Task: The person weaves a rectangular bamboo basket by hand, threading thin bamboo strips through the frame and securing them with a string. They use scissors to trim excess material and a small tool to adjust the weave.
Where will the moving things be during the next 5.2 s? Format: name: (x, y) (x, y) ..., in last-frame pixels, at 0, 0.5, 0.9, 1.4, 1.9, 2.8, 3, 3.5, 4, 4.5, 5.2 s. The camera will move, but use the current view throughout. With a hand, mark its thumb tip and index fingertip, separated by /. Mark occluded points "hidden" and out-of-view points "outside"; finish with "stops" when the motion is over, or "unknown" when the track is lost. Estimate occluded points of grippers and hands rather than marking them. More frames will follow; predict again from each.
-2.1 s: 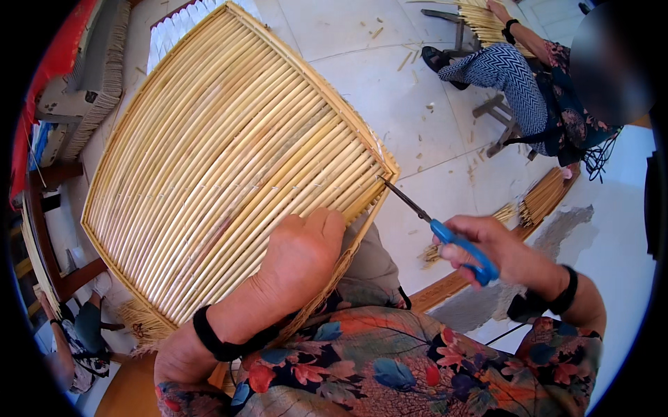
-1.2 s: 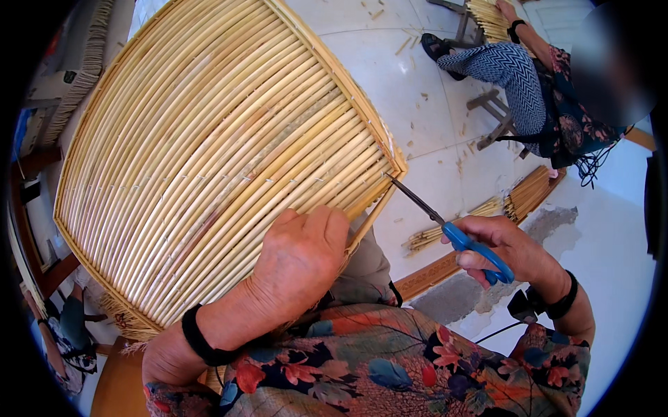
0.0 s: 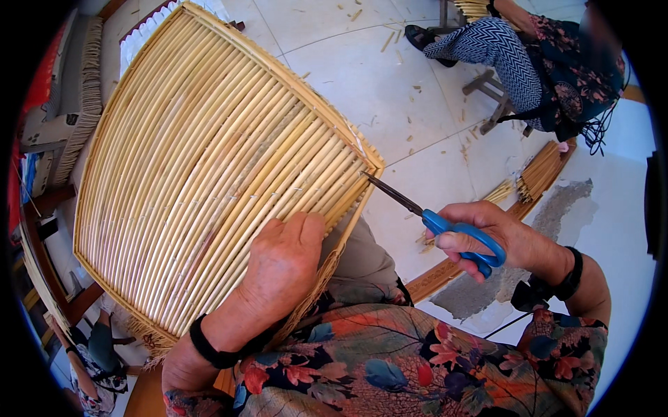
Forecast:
rectangular bamboo basket tray: (211, 172) (211, 173) (205, 186) (209, 180) (215, 170) (215, 172) (209, 165) (207, 165) (206, 161) (206, 163) (214, 169)
blue-handled scissors: (430, 218) (429, 218) (475, 172) (395, 174) (398, 122) (365, 132) (369, 130) (376, 135) (380, 142) (378, 140) (403, 191)
thin bamboo strip with frayed end: hidden hidden hidden hidden (239, 255) (249, 255) (248, 248) (242, 243) (245, 236) (247, 231) (218, 265)
thin bamboo strip with tasseled end: (334, 259) (336, 256) (334, 262) (332, 260) (332, 257) hidden hidden hidden hidden hidden (302, 263)
left hand: (312, 237)/(315, 228) (315, 235)/(316, 231) (301, 228)/(296, 213) (264, 229)/(264, 203) (303, 232)/(301, 215) (316, 242)/(317, 220) (317, 236)/(320, 215) (315, 232)/(325, 202) (330, 221)/(350, 183) (335, 213)/(350, 187) (307, 200)/(302, 191)
right hand: (434, 236)/(442, 249) (431, 245)/(438, 248) (465, 208)/(462, 177) (390, 188)/(398, 176) (394, 147)/(387, 131) (362, 161)/(358, 143) (367, 158)/(358, 139) (373, 173)/(359, 141) (370, 185)/(364, 146) (370, 175)/(360, 145) (400, 218)/(392, 190)

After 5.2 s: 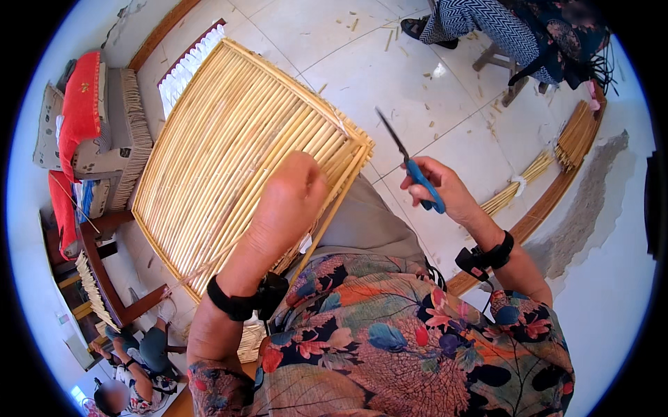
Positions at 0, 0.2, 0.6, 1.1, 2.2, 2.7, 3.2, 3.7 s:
rectangular bamboo basket tray: (240, 162) (245, 170) (233, 169) (236, 149) (256, 148) (226, 160) (238, 243) (279, 184)
blue-handled scissors: (410, 164) (386, 126) (363, 113) (346, 105) (341, 105) (324, 74) (330, 106) (352, 103)
thin bamboo strip with frayed end: (246, 236) (238, 224) (226, 205) (211, 180) hidden hidden hidden hidden
thin bamboo strip with tasseled end: (318, 234) (309, 239) (296, 240) hidden hidden hidden hidden hidden
left hand: (317, 179)/(312, 172) (287, 165)/(290, 135) (293, 162)/(296, 134) (291, 165)/(277, 135) (295, 162)/(302, 123) (222, 177)/(224, 128) (325, 283)/(333, 248) (355, 226)/(360, 202)
right hand: (409, 189)/(403, 166) (370, 155)/(373, 125) (350, 128)/(348, 122) (325, 118)/(329, 116) (324, 114)/(332, 117) (305, 89)/(311, 85) (310, 132)/(308, 117) (341, 124)/(334, 114)

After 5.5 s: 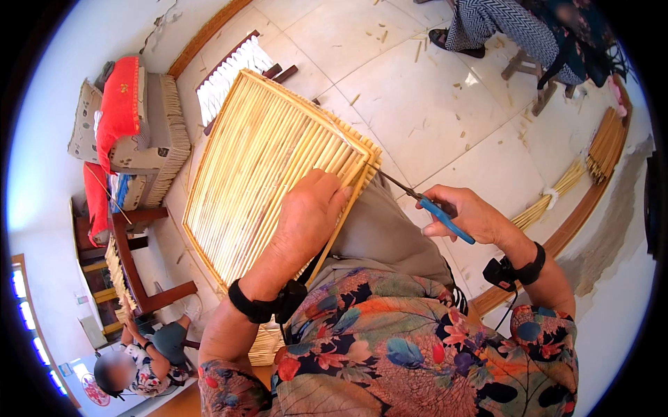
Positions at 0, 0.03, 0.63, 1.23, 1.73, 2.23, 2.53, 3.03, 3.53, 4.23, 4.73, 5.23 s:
blue-handled scissors: (424, 201) (425, 201) (436, 201) (442, 202) (441, 203) (443, 208) (441, 204) (439, 208) (442, 203) (435, 214) (435, 208) (435, 206)
left hand: (345, 190)/(334, 193) (347, 190)/(335, 194) (353, 194)/(343, 197) (360, 206)/(353, 204) stops
right hand: (421, 235)/(421, 212) (422, 235)/(423, 213) (435, 239)/(447, 214) (441, 239)/(448, 218) (443, 241)/(445, 216) (441, 246)/(440, 209) (442, 244)/(438, 203) (439, 248)/(441, 218) (441, 236)/(442, 208) (434, 249)/(438, 226) (436, 240)/(438, 212) (436, 233)/(442, 212)

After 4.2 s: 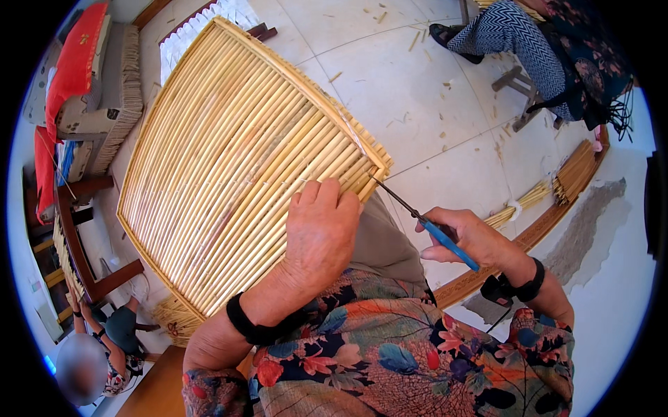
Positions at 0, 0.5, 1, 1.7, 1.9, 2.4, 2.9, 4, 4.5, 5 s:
blue-handled scissors: (425, 222) (424, 214) (423, 212) (421, 208) stops
left hand: (352, 209)/(348, 209) (352, 209)/(345, 210) (352, 205)/(346, 208) (343, 200)/(346, 201) (343, 200)/(348, 199) (345, 199)/(349, 199) (351, 194)/(346, 201) (352, 196)/(348, 202) (347, 200)/(349, 203) (347, 201)/(347, 202)
right hand: (422, 258)/(425, 232) (422, 247)/(425, 219) (422, 240)/(429, 219) (414, 239)/(419, 217) (413, 236)/(419, 214) (420, 231)/(423, 204) (421, 235)/(427, 206) (419, 243)/(417, 223) stops

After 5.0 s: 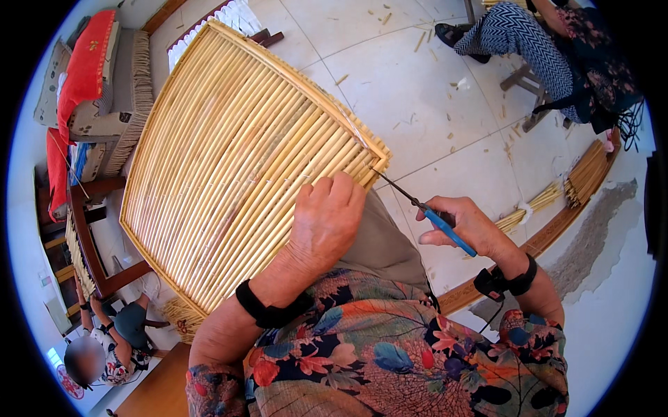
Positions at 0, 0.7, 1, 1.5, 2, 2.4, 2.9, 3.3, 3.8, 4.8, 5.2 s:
rectangular bamboo basket tray: (238, 167) (237, 166) (234, 171) (231, 173) (233, 177) (235, 180) (233, 181) (237, 181) (240, 177) (231, 171) (242, 170)
blue-handled scissors: (425, 208) (422, 211) (420, 207) (413, 199) (421, 197) (422, 135) (383, 117) (392, 121) (400, 121) (408, 148) (417, 203)
thin bamboo strip with tasseled end: hidden hidden hidden hidden hidden (314, 248) (320, 246) (344, 261) (374, 253) hidden hidden
left hand: (348, 203)/(348, 204) (347, 203)/(348, 204) (344, 199)/(347, 199) (343, 198)/(346, 196) (342, 189)/(338, 192) (329, 195)/(316, 196) (319, 219)/(316, 198) (397, 272)/(417, 247) (337, 216)/(334, 187) (324, 184)/(327, 173) (337, 190)/(334, 180)
right hand: (418, 243)/(423, 222) (415, 240)/(424, 229) (413, 235)/(421, 226) (404, 227)/(414, 215) (419, 227)/(420, 208) (401, 157)/(401, 142) (372, 137)/(368, 136) (385, 142)/(379, 135) (388, 150)/(388, 132) (395, 175)/(395, 156) (408, 234)/(407, 212)

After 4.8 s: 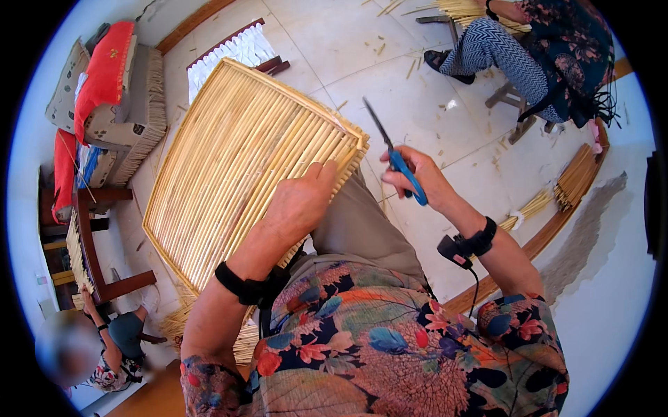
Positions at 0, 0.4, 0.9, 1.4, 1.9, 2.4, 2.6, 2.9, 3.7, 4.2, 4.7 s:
rectangular bamboo basket tray: (242, 172) (252, 170) (255, 170) (263, 170) (268, 172) (271, 172) (272, 173) (273, 171) (274, 167) (268, 168) (267, 166)
blue-handled scissors: (395, 155) (405, 203) (399, 199) (389, 190) (384, 190) (383, 182) (385, 185) (388, 192) (386, 186) (383, 181) (391, 185)
left hand: (322, 186)/(325, 176) (334, 191)/(331, 181) (336, 197)/(333, 193) (329, 181)/(319, 181) (325, 184)/(319, 178) (322, 186)/(318, 178) (319, 185)/(314, 177) (313, 180)/(307, 175) (323, 184)/(319, 180) (325, 184)/(324, 179) (323, 181)/(321, 174)
right hand: (385, 179)/(384, 164) (398, 229)/(398, 213) (394, 229)/(393, 208) (381, 219)/(385, 187) (377, 221)/(377, 190) (381, 215)/(387, 184) (383, 218)/(389, 190) (384, 226)/(389, 192) (382, 221)/(387, 186) (380, 218)/(386, 186) (388, 216)/(392, 181)

